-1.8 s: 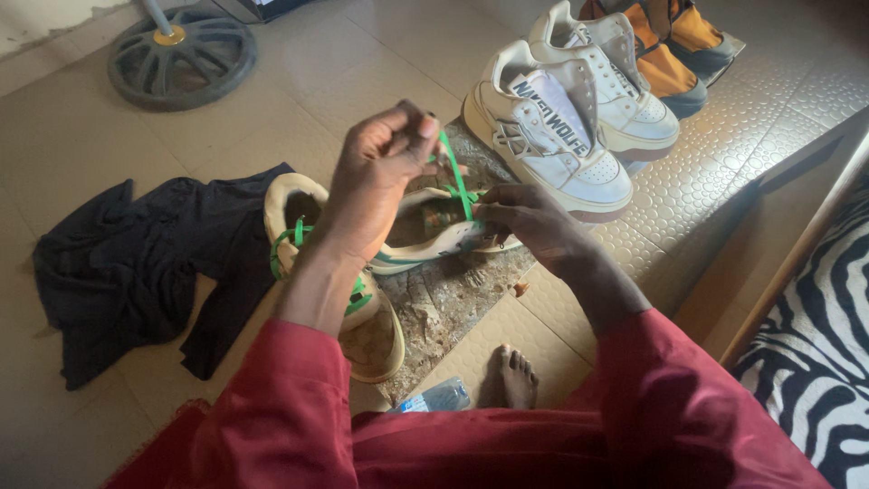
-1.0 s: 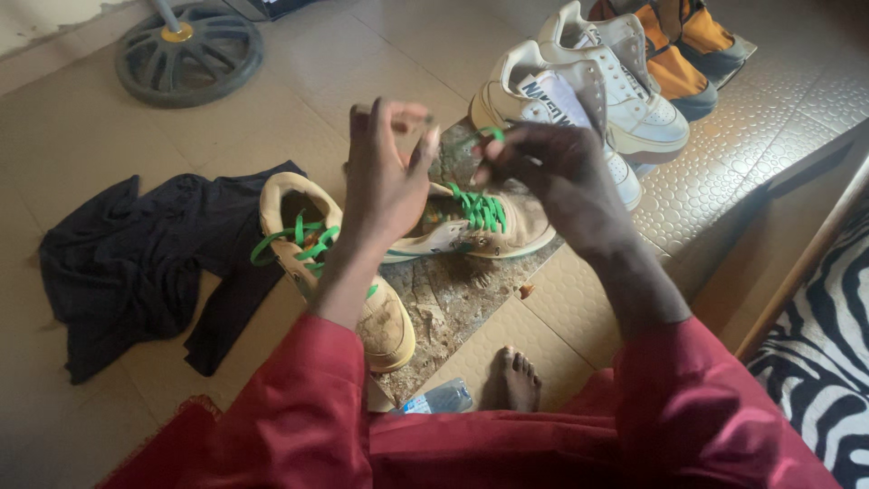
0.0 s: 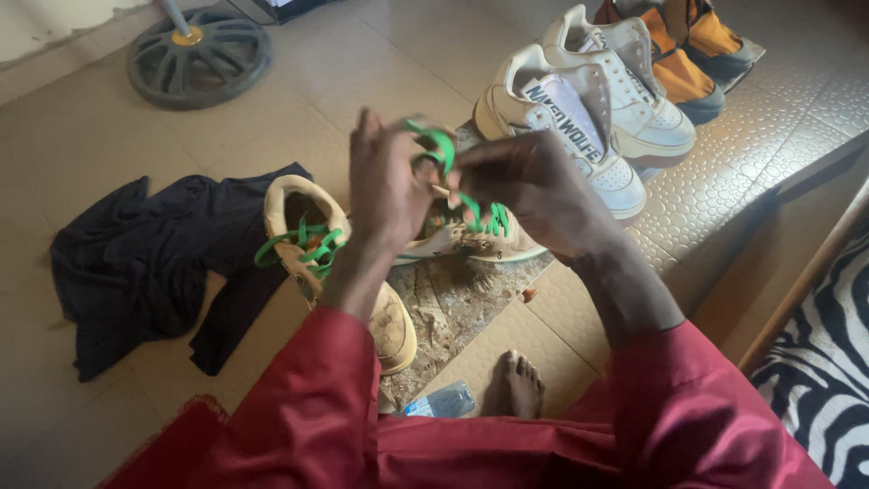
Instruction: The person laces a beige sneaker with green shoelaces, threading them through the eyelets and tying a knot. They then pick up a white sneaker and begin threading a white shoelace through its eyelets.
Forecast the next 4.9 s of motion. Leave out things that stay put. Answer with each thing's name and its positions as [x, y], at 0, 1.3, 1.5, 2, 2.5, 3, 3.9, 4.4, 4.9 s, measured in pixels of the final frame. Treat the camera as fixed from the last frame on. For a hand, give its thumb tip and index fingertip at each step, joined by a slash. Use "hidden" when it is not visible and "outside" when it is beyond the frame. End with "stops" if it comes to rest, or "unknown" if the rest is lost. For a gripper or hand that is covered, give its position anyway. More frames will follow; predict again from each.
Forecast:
green shoelace: [462, 190] [459, 195] [466, 202] [463, 192] [476, 210] [460, 202] [468, 214] [479, 213] [482, 213]
left hand: [447, 155]/[447, 144] [402, 129]/[409, 129] [410, 102]/[418, 104] [476, 131]/[494, 109] [468, 228]/[443, 167] [434, 174]/[437, 180] [430, 116]/[444, 129] [491, 156]/[500, 160] [439, 179]/[443, 165]
right hand: [458, 188]/[444, 182] [484, 158]/[485, 166] [510, 174]/[508, 167] [453, 281]/[434, 270] [447, 165]/[438, 153] [473, 191]/[451, 159] [503, 279]/[492, 284] [483, 173]/[480, 173] [482, 174]/[478, 151]

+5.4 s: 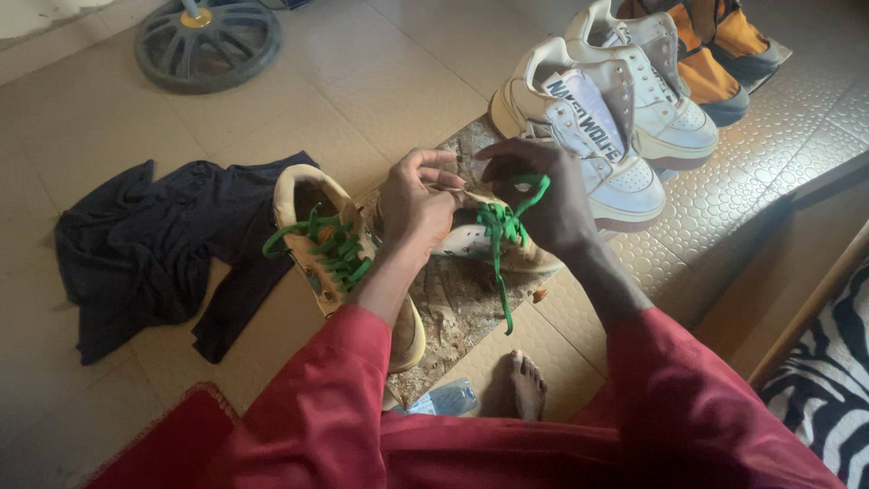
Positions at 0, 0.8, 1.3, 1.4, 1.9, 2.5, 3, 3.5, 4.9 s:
green shoelace: [500, 220] [499, 230] [495, 232] [496, 232] [499, 230] [500, 233] [496, 241] [479, 205] [493, 225]
left hand: [457, 198]/[452, 159] [453, 203]/[451, 158] [459, 195]/[455, 157] [458, 197]/[455, 159] [454, 202]/[455, 157] [463, 205]/[459, 153] [447, 210]/[450, 144] [403, 161]/[393, 53] [461, 206]/[455, 202]
right hand: [494, 187]/[482, 157] [492, 195]/[480, 168] [488, 196]/[478, 169] [485, 202]/[479, 169] [498, 173]/[487, 163] [490, 205]/[479, 166] [484, 216]/[469, 152] [491, 203]/[487, 165] [509, 186]/[490, 193]

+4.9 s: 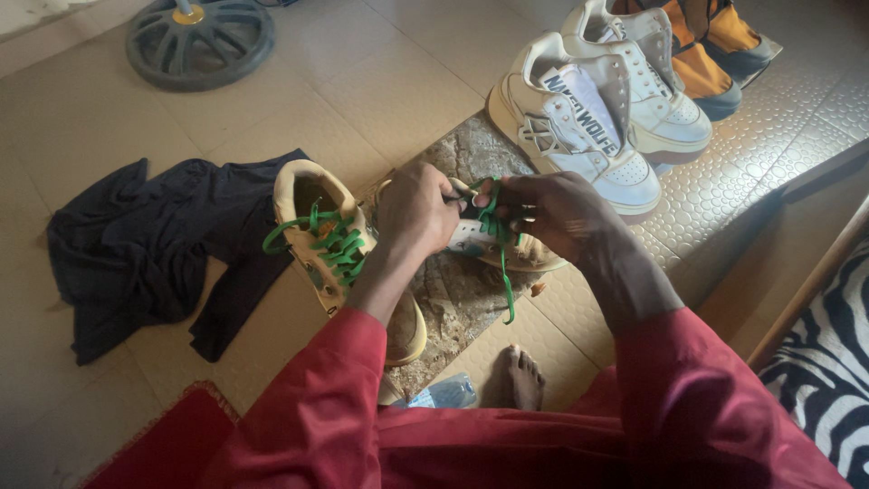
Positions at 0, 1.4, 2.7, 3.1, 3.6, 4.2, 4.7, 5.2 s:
beige sneaker: [468, 228] [472, 227] [479, 221] [481, 222] [491, 222] stops
green shoelace: [494, 220] [502, 224] [501, 198] [500, 203] [512, 205] [518, 199] [535, 206] [524, 201]
left hand: [462, 200]/[456, 197] [463, 212]/[468, 202] [474, 202]/[484, 200] [460, 196]/[467, 190] [484, 222]/[468, 200] [489, 217]/[489, 201] [546, 237]/[555, 219] [495, 203]/[506, 195]
right hand: [510, 181]/[491, 188] [494, 185]/[493, 192] [515, 202]/[519, 195] [519, 189]/[521, 186] [526, 169]/[523, 158] [573, 147]/[554, 134] [600, 124]/[578, 110] [610, 162]/[592, 154]

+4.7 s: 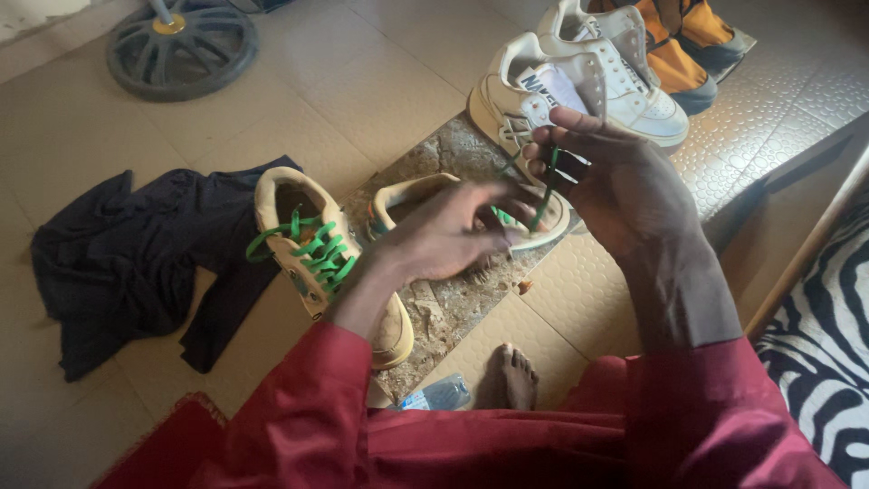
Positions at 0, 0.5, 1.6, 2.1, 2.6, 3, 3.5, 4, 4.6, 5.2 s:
beige sneaker: [468, 215] [468, 215] [470, 221] [471, 221] [468, 222] [469, 223] [449, 226] [442, 227] [466, 236] [473, 238]
green shoelace: [513, 206] [504, 202] [492, 202] [487, 202] [484, 204] [491, 212] [451, 202] [443, 200] [479, 210] [492, 218]
left hand: [525, 236]/[534, 218] [476, 205]/[487, 196] [455, 203]/[465, 184] [471, 212]/[464, 194] [452, 196]/[440, 175] [449, 185]/[439, 166] [384, 111]/[357, 90] [391, 120]/[354, 84] [397, 111]/[373, 75] [465, 114]/[442, 99]
right hand: [572, 125]/[551, 111] [585, 161]/[569, 153] [487, 232]/[486, 241] [487, 230]/[488, 233] [498, 201]/[503, 195] [499, 187]/[489, 178] [496, 197]/[477, 190] [466, 228]/[471, 179] [500, 268]/[489, 206] [477, 191]/[478, 174]

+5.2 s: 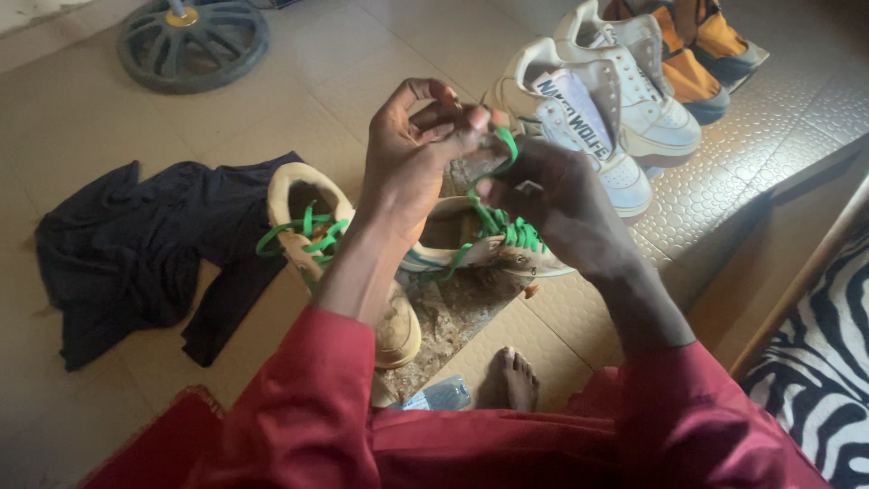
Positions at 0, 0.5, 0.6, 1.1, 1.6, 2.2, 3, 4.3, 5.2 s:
green shoelace: [502, 220] [515, 222] [515, 222] [508, 230] [487, 238] [497, 238] [512, 224] hidden [511, 231]
left hand: [480, 115]/[456, 99] [478, 241]/[453, 209] [474, 247]/[457, 217] [430, 130]/[436, 103] [441, 203]/[421, 180] [494, 164]/[493, 134] [433, 89]/[423, 62] [572, 138]/[606, 94] [470, 206]/[474, 170]
right hand: [488, 192]/[489, 175] [534, 151]/[521, 138] [529, 145]/[513, 138] [488, 195]/[477, 191] [474, 219]/[471, 213] [472, 200]/[471, 192] [538, 165]/[527, 167] [487, 190]/[488, 184] [503, 189]/[500, 182]

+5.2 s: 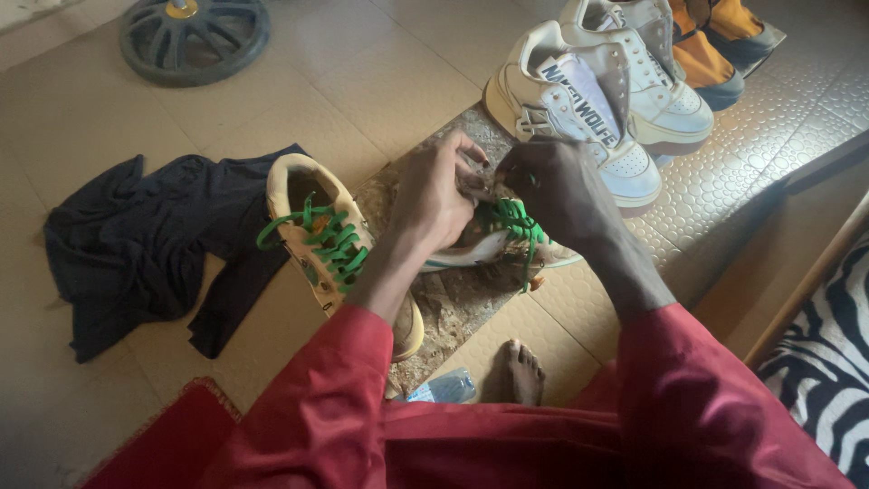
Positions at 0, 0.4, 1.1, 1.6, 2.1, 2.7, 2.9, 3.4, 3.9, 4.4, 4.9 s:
beige sneaker: [486, 231] [484, 232] [484, 231] [484, 230] [486, 228] [496, 231] [495, 231] [492, 226] [479, 228] [531, 169] [550, 146]
green shoelace: [516, 221] [520, 222] [515, 223] [521, 223] [522, 223] [512, 218] [511, 221] [513, 213] [499, 214] [538, 175] [565, 151]
left hand: [474, 197]/[478, 159] [473, 195]/[472, 157] [468, 196]/[474, 158] [471, 200]/[477, 157] [475, 192]/[462, 149] [478, 205]/[449, 157] [477, 198]/[452, 154] [443, 180]/[439, 143] [464, 154]/[458, 136] [421, 129]/[438, 81] [488, 140]/[474, 123]
right hand: [508, 178]/[504, 171] [503, 181]/[496, 174] [504, 167]/[509, 165] [504, 185]/[497, 176] [504, 187]/[493, 183] [496, 188]/[490, 182] [492, 194]/[489, 179] [505, 189]/[497, 179] [505, 273]/[519, 186] [545, 231]/[587, 155] [551, 223]/[599, 138]

